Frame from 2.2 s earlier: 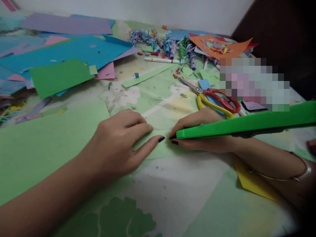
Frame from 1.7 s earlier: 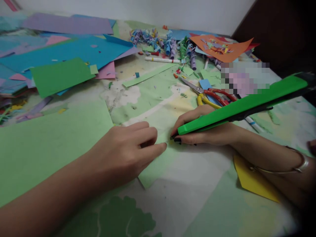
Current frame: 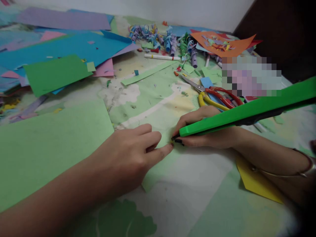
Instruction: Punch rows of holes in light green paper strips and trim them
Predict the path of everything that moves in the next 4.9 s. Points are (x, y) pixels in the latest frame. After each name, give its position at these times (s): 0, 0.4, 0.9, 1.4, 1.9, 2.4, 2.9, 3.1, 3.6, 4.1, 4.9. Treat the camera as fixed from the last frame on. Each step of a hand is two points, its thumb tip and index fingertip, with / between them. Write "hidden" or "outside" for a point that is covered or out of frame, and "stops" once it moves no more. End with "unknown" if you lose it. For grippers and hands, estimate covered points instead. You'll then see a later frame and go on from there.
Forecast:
green utility knife: (252, 111) (257, 121) (256, 111) (258, 117) (266, 119) (254, 109) (255, 120) (254, 125) (253, 128) (257, 126) (259, 130)
light green paper strip with holes: (161, 162) (163, 162) (162, 161) (162, 161) (166, 143) (166, 150) (168, 149) (168, 149) (169, 150) stops
left hand: (155, 150)/(170, 148) (154, 149)/(169, 149) (156, 150)/(170, 147) (152, 150)/(172, 147) (165, 170)/(164, 152) (156, 170)/(168, 153) (153, 169)/(169, 144) (154, 170)/(170, 145) (154, 168)/(170, 146) (160, 175)/(169, 146) (141, 169)/(169, 147)
right hand: (179, 139)/(177, 140) (178, 140)/(175, 141) (180, 139)/(177, 140) (180, 138)/(178, 140) (179, 140)/(174, 141) (175, 135)/(173, 137) (176, 135)/(178, 138) (176, 134)/(179, 138) (177, 134)/(180, 139) (177, 134)/(184, 140) (177, 137)/(183, 144)

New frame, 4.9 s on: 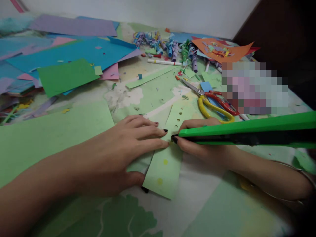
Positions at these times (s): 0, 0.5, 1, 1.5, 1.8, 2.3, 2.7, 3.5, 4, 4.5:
green utility knife: (252, 132) (251, 138) (267, 135) (263, 155) (238, 180) (228, 187) (231, 187) (254, 181) (257, 182) (258, 181)
light green paper strip with holes: (170, 151) (171, 152) (173, 145) (175, 126) (171, 129) (167, 136) (168, 142) (173, 142) stops
left hand: (143, 167)/(170, 146) (151, 168)/(168, 154) (153, 147)/(169, 142) (155, 163)/(179, 152) (163, 135)/(162, 126) (165, 143)/(172, 136) (167, 144)/(173, 137) (166, 136)/(178, 129) (173, 145)/(178, 132) (181, 146)/(188, 139)
right hand: (177, 137)/(183, 144) (177, 137)/(190, 147) (199, 109)/(192, 103) (189, 121)/(196, 112) (181, 132)/(189, 121) (178, 138)/(182, 132) (178, 139)/(185, 133) (184, 136)/(194, 129) stops

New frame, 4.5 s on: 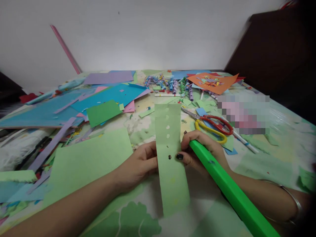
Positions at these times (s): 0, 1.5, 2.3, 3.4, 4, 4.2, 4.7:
green utility knife: (225, 184) (224, 186) (224, 183) (224, 183) (221, 184) (219, 184) (195, 180)
light green paper strip with holes: (171, 158) (169, 162) (172, 154) (171, 152) (171, 152) (170, 154) (158, 142)
left hand: (175, 160)/(180, 155) (174, 165)/(178, 153) (158, 138)/(167, 138) (165, 149)/(167, 141) (166, 152)/(168, 139) (168, 153)/(170, 140) (141, 133)/(145, 127)
right hand: (178, 154)/(184, 149) (178, 158)/(183, 152) (180, 151)/(186, 147) (180, 151)/(186, 147) (179, 151)/(185, 148) (179, 152)/(184, 149) (184, 152)/(172, 142)

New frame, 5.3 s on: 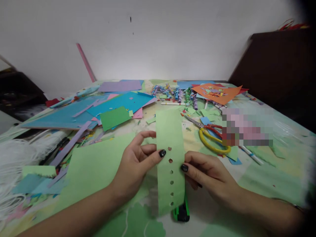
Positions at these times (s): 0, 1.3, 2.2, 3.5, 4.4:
light green paper strip with holes: (171, 160) (153, 138) (146, 133) (156, 146) (144, 138)
scissors with red and yellow handles: (207, 132) (208, 125) (194, 157) (195, 156) (193, 161)
left hand: (167, 152)/(163, 136) (159, 146)/(158, 130) (154, 140)/(150, 124) (156, 141)/(160, 136) (154, 141)/(155, 132)
right hand: (181, 165)/(183, 176) (209, 131)/(211, 118) (190, 167)/(186, 143) (188, 160)/(185, 143) (187, 171)/(187, 147)

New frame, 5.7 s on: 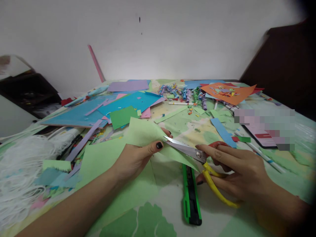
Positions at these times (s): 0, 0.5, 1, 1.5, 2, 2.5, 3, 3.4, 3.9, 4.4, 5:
green utility knife: (191, 188) (191, 188) (191, 188) (191, 188) (191, 188) (191, 188) (191, 188) (191, 188) (191, 188) (191, 188) (257, 147)
light green paper strip with holes: (156, 137) (155, 137) (155, 137) (158, 136) (156, 135) (155, 137) (155, 136) (155, 136) (151, 124) (155, 134) (173, 150)
scissors with red and yellow handles: (208, 163) (207, 163) (207, 163) (209, 160) (208, 161) (208, 162) (207, 161) (207, 160) (215, 134) (210, 134) (211, 132)
left hand: (165, 141)/(167, 134) (165, 141)/(167, 133) (163, 139)/(167, 132) (156, 133)/(167, 128) (160, 135)/(167, 126) (163, 140)/(164, 129) (161, 140)/(162, 125) (162, 140)/(162, 123) (156, 131)/(157, 126) (162, 142)/(164, 132) (169, 157)/(178, 153)
right hand: (200, 170)/(197, 147) (199, 169)/(197, 145) (198, 170)/(197, 146) (199, 167)/(202, 145) (198, 166)/(201, 145) (199, 173)/(199, 146) (199, 166)/(200, 146) (198, 166)/(200, 147) (215, 138)/(214, 123) (213, 145)/(202, 135) (219, 145)/(217, 134)

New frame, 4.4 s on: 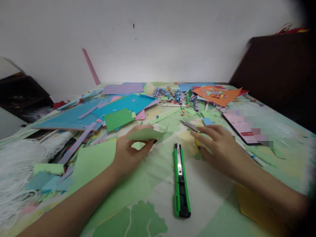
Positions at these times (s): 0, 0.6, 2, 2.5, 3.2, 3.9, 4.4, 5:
green utility knife: (181, 179) (231, 141) (215, 137) (214, 139) (212, 141) (212, 142) (209, 144) (212, 144)
light green paper strip with holes: (147, 134) (165, 148) (183, 151) (183, 151) (179, 155) (178, 156) (178, 156) (174, 160)
left hand: (154, 142)/(155, 132) (161, 155)/(169, 152) (175, 177)/(182, 164) (174, 168)/(174, 171) (176, 176)/(183, 172) (174, 166)/(172, 173) (158, 150)/(160, 155) (173, 181)/(178, 169)
right hand: (202, 144)/(192, 134) (205, 143)/(203, 133) (200, 135)/(190, 129) (199, 134)/(190, 129) (199, 137)/(187, 131) (193, 142)/(188, 131) (193, 146)/(185, 135) (196, 142)/(186, 131)

